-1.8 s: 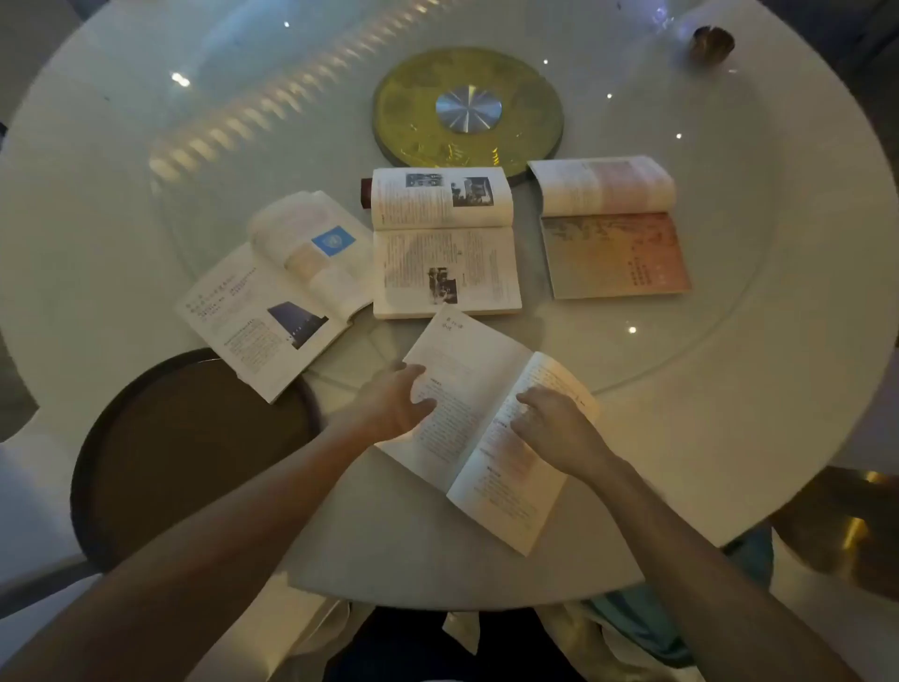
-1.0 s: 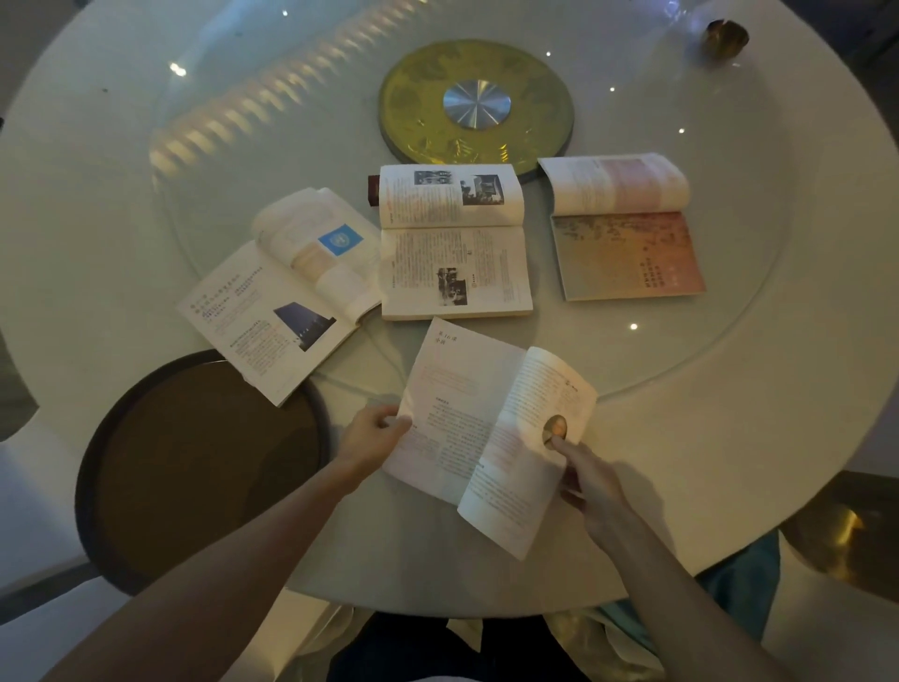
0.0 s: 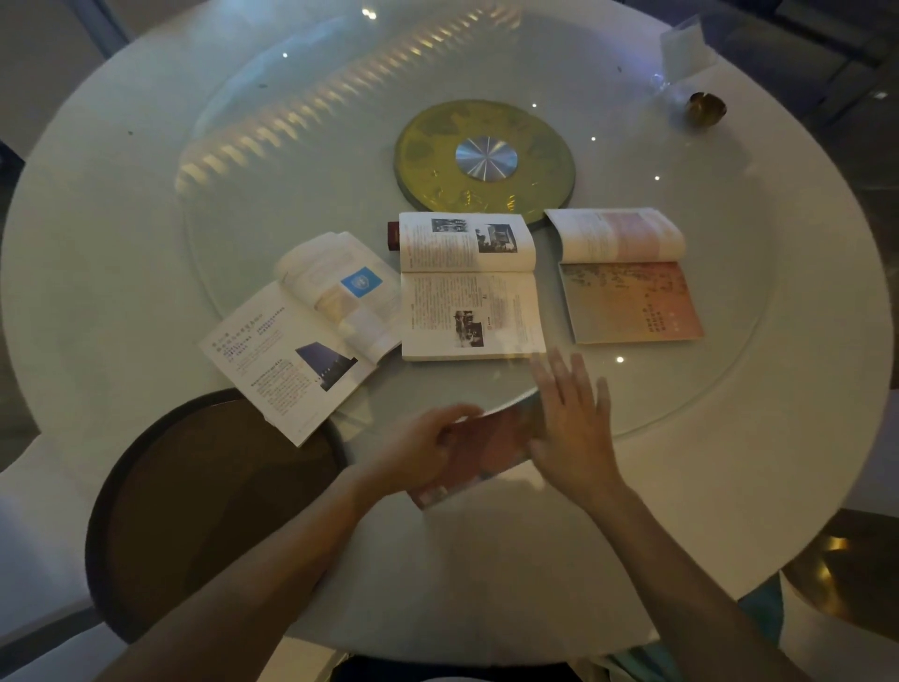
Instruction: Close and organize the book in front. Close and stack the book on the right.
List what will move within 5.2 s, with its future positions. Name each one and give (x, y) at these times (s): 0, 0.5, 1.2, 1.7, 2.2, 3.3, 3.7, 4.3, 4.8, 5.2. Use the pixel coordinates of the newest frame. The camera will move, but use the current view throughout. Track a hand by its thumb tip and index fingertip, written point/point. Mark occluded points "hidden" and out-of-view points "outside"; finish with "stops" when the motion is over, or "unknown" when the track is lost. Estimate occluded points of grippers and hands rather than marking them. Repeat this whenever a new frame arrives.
world history book with tan, red and blue cover: (485, 447) (492, 393) (471, 427) (497, 454) (519, 442) (493, 460) (481, 464) stops
Chinese history book with horse chariot cover: (622, 274) (622, 274) (622, 274) (622, 274) (622, 274) (622, 274) (622, 274) (631, 296) (652, 366) (661, 373)
left hand: (461, 429)/(483, 407) (449, 393)/(445, 403) (425, 401)/(448, 411) (460, 465)/(450, 458) (473, 426)/(469, 417) (472, 417)/(457, 398) (578, 313)/(567, 314) (589, 327)/(577, 338) (600, 396)/(586, 390) (608, 360)/(593, 358)
right hand: (532, 434)/(537, 368) (544, 462)/(540, 422) (499, 487)/(492, 449) (544, 507)/(530, 495) (577, 414)/(571, 401) (570, 424)/(572, 423) (673, 316)/(674, 322) (695, 342)/(698, 351) (718, 431)/(718, 432) (779, 373)/(759, 379)

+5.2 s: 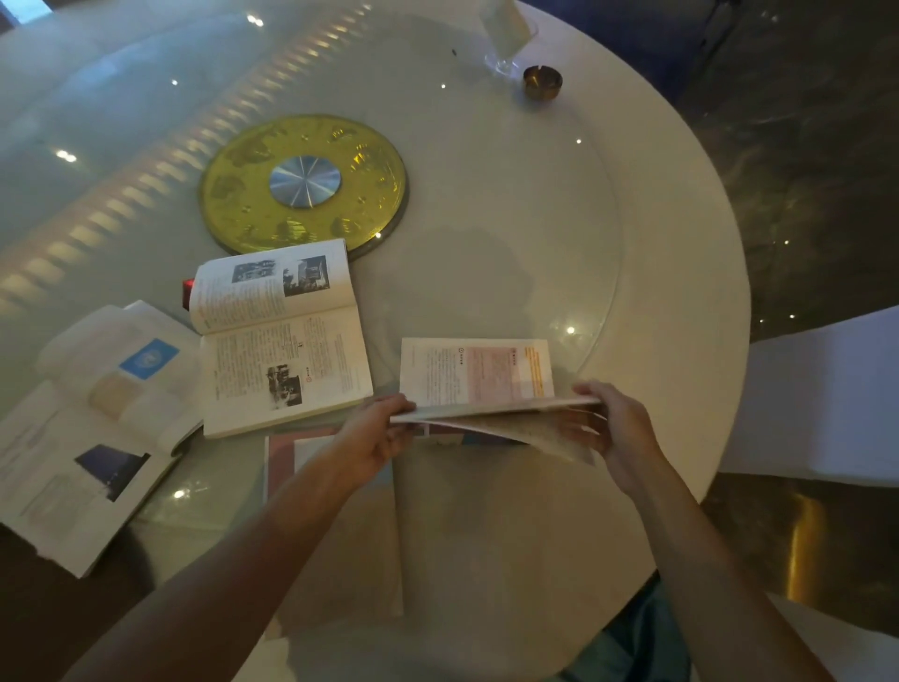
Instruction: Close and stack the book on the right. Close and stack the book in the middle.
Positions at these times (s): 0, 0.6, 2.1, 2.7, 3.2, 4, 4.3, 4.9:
Chinese history book with horse chariot cover: (485, 401) (479, 392) (358, 522) (359, 556) (360, 526) (346, 469) (354, 485) (354, 485)
Chinese history book with golden relief cover: (281, 335) (281, 335) (281, 335) (281, 335) (281, 335) (281, 335) (281, 335) (275, 298)
left hand: (412, 405)/(408, 401) (443, 399)/(417, 381) (291, 559)/(289, 537) (283, 602)/(267, 592) (278, 564)/(263, 547) (253, 472)/(256, 474) (216, 362)/(196, 350) (198, 300)/(198, 293)
right hand: (589, 386)/(570, 396) (559, 377)/(563, 395) (387, 529)/(386, 538) (392, 569)/(389, 563) (390, 534)/(393, 536) (382, 449)/(383, 456) (353, 333)/(363, 325) (341, 253)/(334, 252)

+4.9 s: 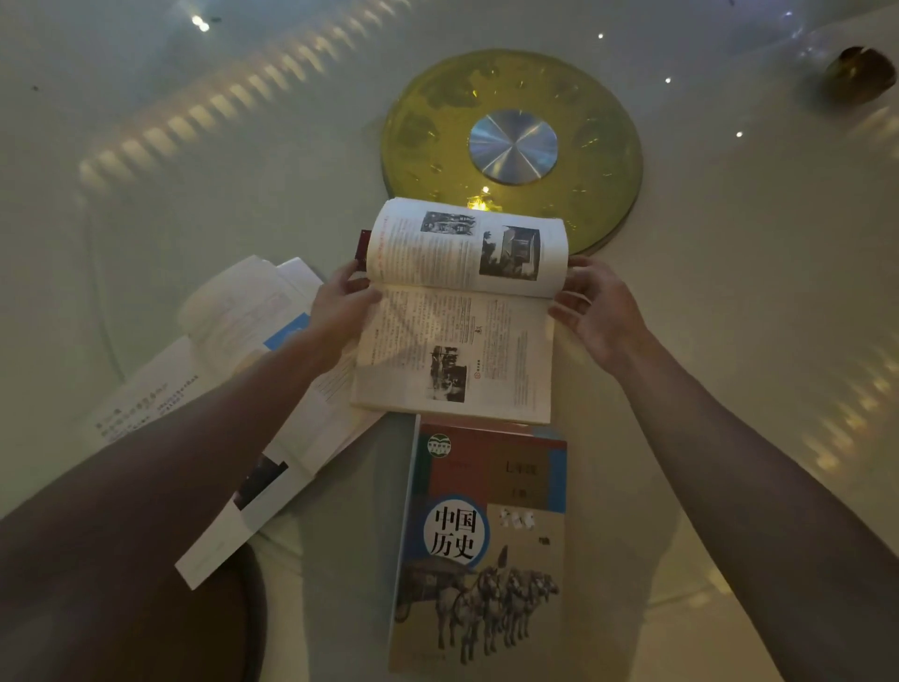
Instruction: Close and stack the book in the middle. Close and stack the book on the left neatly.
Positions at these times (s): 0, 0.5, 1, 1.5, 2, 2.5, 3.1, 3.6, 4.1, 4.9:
Chinese history book with golden relief cover: (461, 305) (457, 339) (465, 340) (518, 371) (536, 502) (535, 545) (492, 546) (483, 549) (476, 564) (476, 564)
world history book with warship cover: (239, 408) (239, 408) (239, 408) (239, 408) (239, 408) (239, 408) (239, 408) (239, 408) (250, 404) (239, 435)
left hand: (377, 287)/(373, 274) (361, 251)/(374, 280) (407, 281)/(405, 262) (480, 429)/(499, 400) (480, 549)/(516, 432) (454, 613)/(490, 583) (433, 607)/(426, 569) (418, 613)/(409, 588) (256, 548)/(227, 532) (142, 519)/(151, 517)
right hand: (571, 276)/(558, 270) (555, 335)/(547, 322) (555, 333)/(554, 326) (581, 365)/(562, 363) (566, 517)/(552, 469) (624, 598)/(717, 533) (551, 570)/(549, 553) (537, 570)/(557, 566) (419, 488)/(440, 461) (256, 468)/(242, 454)

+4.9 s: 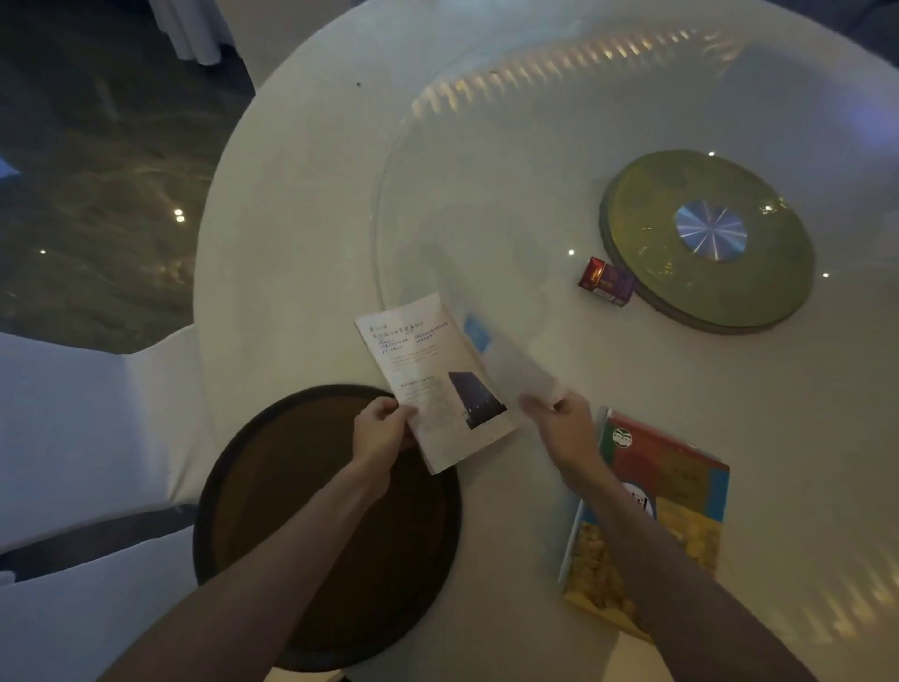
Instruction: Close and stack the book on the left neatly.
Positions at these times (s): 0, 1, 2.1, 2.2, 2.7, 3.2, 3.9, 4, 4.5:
world history book with warship cover: (461, 377) (560, 375) (645, 529) (646, 529) (644, 527) (650, 520) (639, 466) stops
left hand: (410, 409)/(411, 411) (533, 402)/(523, 404) (605, 522)/(592, 504) (599, 523)/(586, 521) (609, 524)/(598, 517) (616, 514)/(600, 493) (601, 456)/(589, 448) (606, 448)/(589, 422) (671, 392)/(659, 392)
right hand: (524, 398)/(520, 384) (625, 440)/(610, 412) (714, 579)/(707, 587) (718, 569)/(715, 591) (707, 555)/(698, 564) (705, 552)/(704, 557) (689, 490)/(686, 506) (704, 496)/(693, 504) (609, 613)/(600, 584)

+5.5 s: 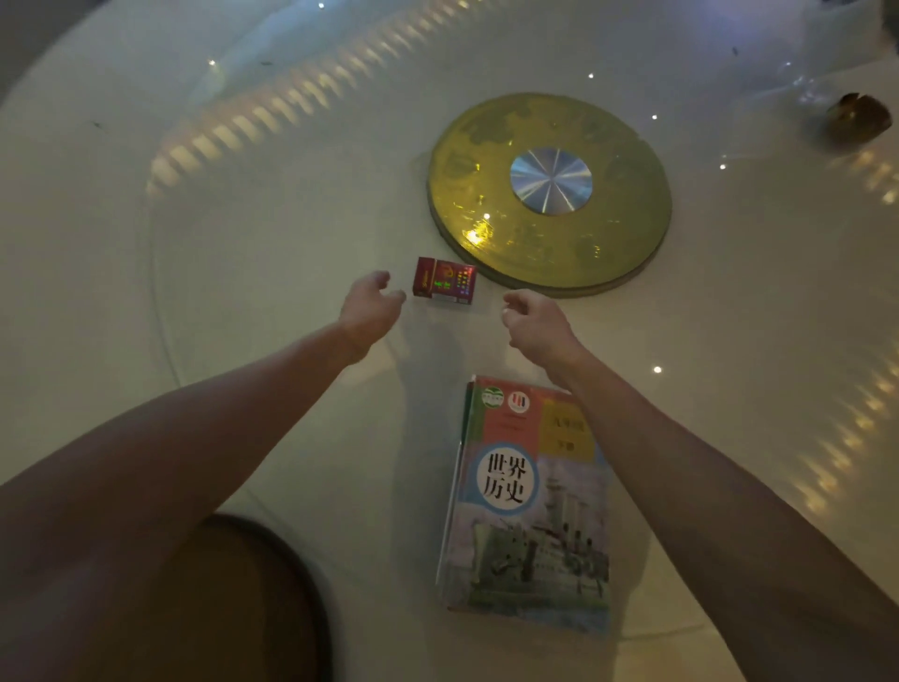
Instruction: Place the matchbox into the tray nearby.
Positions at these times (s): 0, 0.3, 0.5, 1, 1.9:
small dark red matchbox: (444, 280) (445, 281) (449, 297) (349, 404) (218, 605)
left hand: (403, 293)/(387, 276) (420, 295)/(432, 283) (424, 296)/(419, 284) (310, 399)/(303, 387) (198, 598)/(198, 560)
right hand: (505, 312)/(505, 295) (478, 300)/(488, 278) (470, 310)/(485, 292) (366, 433)/(377, 427) (213, 653)/(212, 643)

